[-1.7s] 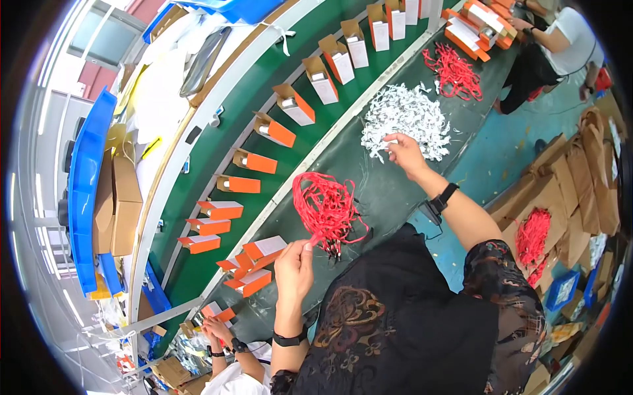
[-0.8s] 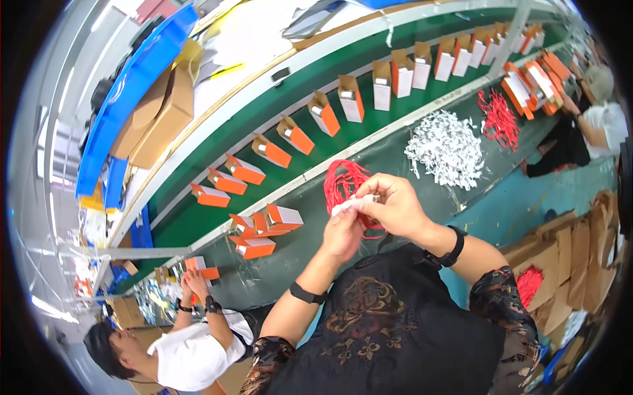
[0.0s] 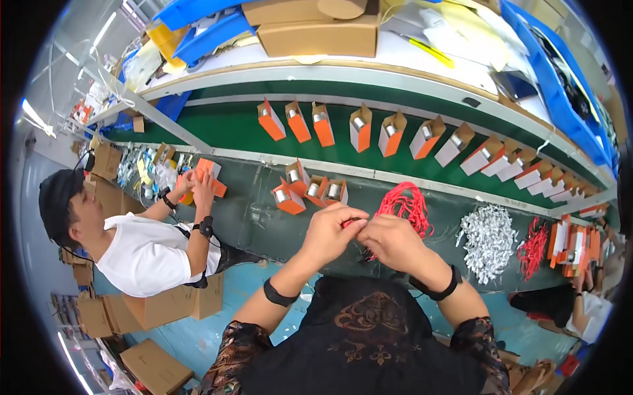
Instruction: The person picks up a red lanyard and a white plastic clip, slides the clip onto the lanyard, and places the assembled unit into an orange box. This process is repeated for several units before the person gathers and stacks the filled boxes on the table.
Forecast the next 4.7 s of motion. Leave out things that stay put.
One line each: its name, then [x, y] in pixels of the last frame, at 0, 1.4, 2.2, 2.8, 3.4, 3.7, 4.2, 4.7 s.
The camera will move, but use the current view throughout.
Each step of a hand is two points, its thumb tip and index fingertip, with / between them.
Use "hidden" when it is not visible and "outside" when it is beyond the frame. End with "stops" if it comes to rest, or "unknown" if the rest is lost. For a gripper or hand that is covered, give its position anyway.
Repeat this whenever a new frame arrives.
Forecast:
red lanyard: hidden hidden hidden [410, 209] [423, 236] [380, 247] [400, 241] [400, 244]
white plastic clip: hidden hidden hidden hidden hidden hidden [428, 221] [403, 248]
left hand: [357, 218]/[361, 212] [239, 129]/[233, 125] [229, 116]/[229, 113] [345, 163]/[352, 144] [400, 244]/[400, 246] [372, 241]/[366, 239] [395, 241]/[391, 238] [404, 241]/[399, 239]
right hand: [371, 234]/[368, 230] [418, 222]/[419, 207] [403, 218]/[405, 216] [416, 210]/[417, 210] [461, 222]/[459, 220] [444, 238]/[449, 238] [432, 229]/[431, 220] [400, 253]/[398, 247]

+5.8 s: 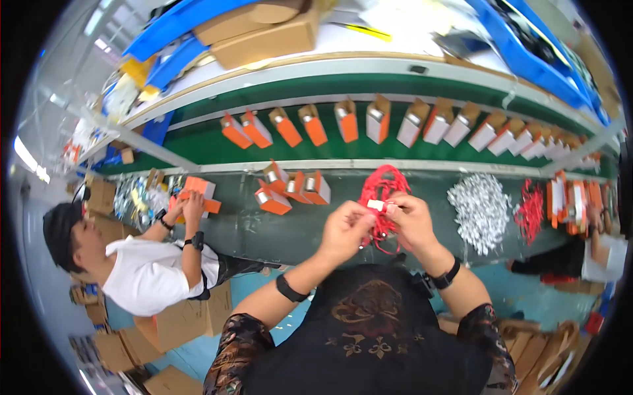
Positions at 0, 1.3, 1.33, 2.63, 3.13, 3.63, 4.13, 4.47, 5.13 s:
red lanyard: hidden hidden hidden [393, 199] [412, 202] [391, 226] [390, 224] [413, 226] [409, 226]
white plastic clip: hidden hidden hidden hidden hidden hidden hidden [438, 189] [403, 198]
left hand: [371, 219]/[371, 214] [220, 129]/[214, 124] [221, 127]/[215, 122] [366, 209]/[372, 180] [391, 196]/[397, 199] [376, 221]/[377, 214] [361, 208]/[357, 205] [396, 220]/[397, 210] [404, 215]/[413, 215]
right hand: [381, 219]/[381, 216] [370, 201]/[364, 185] [374, 204]/[369, 189] [399, 205]/[399, 206] [437, 213]/[432, 212] [447, 230]/[453, 226] [456, 215]/[458, 215] [443, 194]/[441, 189] [419, 202]/[415, 202]

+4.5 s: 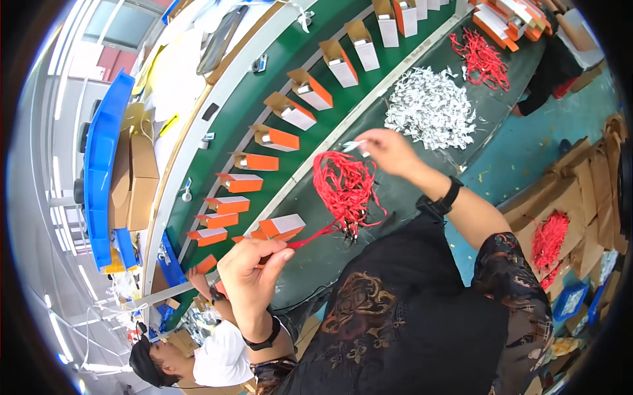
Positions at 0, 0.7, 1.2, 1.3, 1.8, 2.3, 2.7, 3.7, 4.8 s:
red lanyard: [309, 239] [328, 225] [298, 230] [292, 224] [280, 224] [251, 237] [229, 261] hidden hidden
white plastic clip: [354, 146] [291, 218] [325, 251] [292, 218] [271, 221] [249, 244] [228, 256] hidden hidden
left hand: [287, 250]/[277, 245] [324, 214]/[335, 203] [289, 224]/[289, 218] [295, 230]/[291, 227] [290, 232]/[286, 230] [257, 246]/[258, 242] [227, 260]/[221, 256] [200, 213]/[203, 211] [248, 295]/[240, 294]
right hand: [362, 146]/[358, 143] [304, 210]/[304, 210] [320, 237]/[320, 239] [295, 214]/[300, 220] [282, 217]/[279, 216] [258, 242]/[255, 241] [259, 258]/[247, 262] [343, 201]/[340, 198] [306, 173]/[307, 171]

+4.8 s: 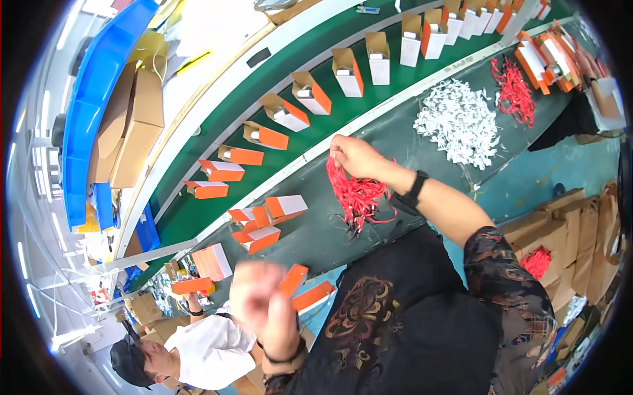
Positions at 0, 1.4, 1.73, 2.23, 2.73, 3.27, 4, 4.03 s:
red lanyard: [336, 164] [338, 168] [368, 191] [409, 241] [401, 243] [391, 238] [404, 203] [403, 200]
left hand: [283, 289]/[270, 286] [363, 173]/[361, 150] [337, 207]/[354, 169] [329, 261]/[360, 263] [348, 246]/[357, 253] [337, 205]/[349, 215] [397, 201]/[413, 195] [397, 204]/[411, 199]
right hand: [335, 152]/[336, 150] [337, 175]/[339, 163] [415, 184]/[416, 179] [433, 164]/[434, 158] [439, 143]/[438, 137] [389, 182]/[376, 176] [406, 177]/[401, 176] [407, 176]/[402, 174]

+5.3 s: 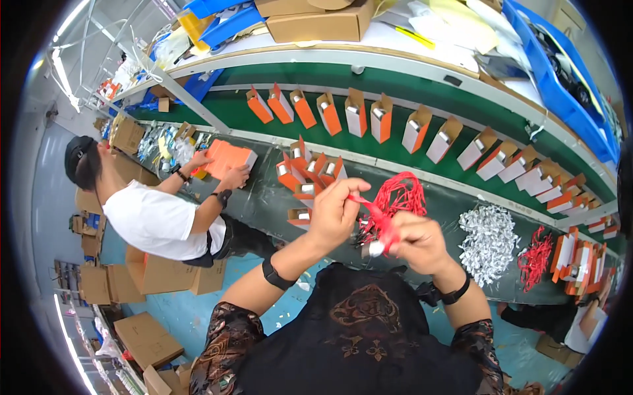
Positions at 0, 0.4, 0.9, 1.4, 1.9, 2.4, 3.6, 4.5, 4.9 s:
red lanyard: [378, 217] [318, 214] [281, 155] hidden hidden hidden hidden hidden hidden
white plastic clip: [376, 248] [313, 232] [286, 154] hidden hidden hidden hidden hidden hidden
red lanyard: hidden hidden hidden hidden hidden hidden [453, 211] [350, 247] [393, 243]
left hand: [356, 199]/[363, 194] [316, 189]/[321, 181] [279, 161]/[285, 154] [267, 94]/[261, 95] [222, 103]/[226, 104] [260, 226]/[262, 228] [433, 220]/[428, 225] [362, 229]/[350, 232] [390, 240]/[380, 239]
right hand: [386, 247]/[384, 241] [332, 225]/[328, 218] [290, 174]/[282, 163] [368, 206]/[365, 195] [408, 223]/[411, 219] [401, 195]/[400, 191] [492, 202]/[494, 198] [455, 244]/[457, 238] [472, 231]/[473, 230]

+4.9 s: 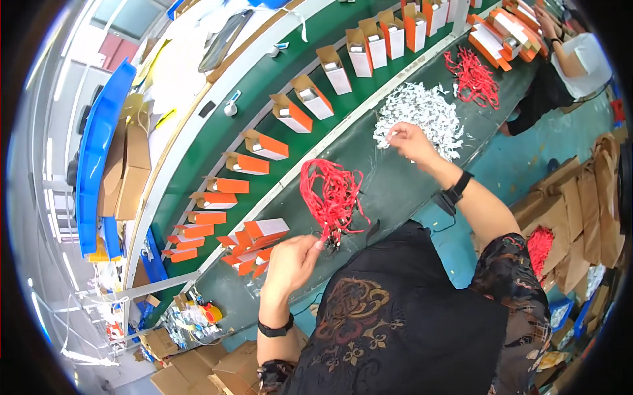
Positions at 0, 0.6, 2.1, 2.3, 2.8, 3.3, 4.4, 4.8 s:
red lanyard: [324, 240] [317, 225] [272, 258] [252, 263] hidden hidden hidden hidden
white plastic clip: [392, 135] [317, 246] hidden [249, 264] hidden hidden hidden hidden
red lanyard: hidden hidden hidden hidden hidden hidden [317, 205] [266, 226]
left hand: [317, 243]/[314, 248] [310, 222]/[317, 230] [264, 253]/[271, 245] [248, 260]/[247, 251] [171, 242]/[172, 245] [180, 247]/[178, 250] [260, 290]/[258, 288] [252, 238]/[247, 218]
right hand: [387, 142]/[387, 140] [321, 240]/[324, 239] [288, 263]/[282, 261] [277, 272]/[260, 279] [334, 213]/[318, 203] [353, 213]/[342, 202] [316, 203]/[318, 199] [258, 218]/[265, 218]

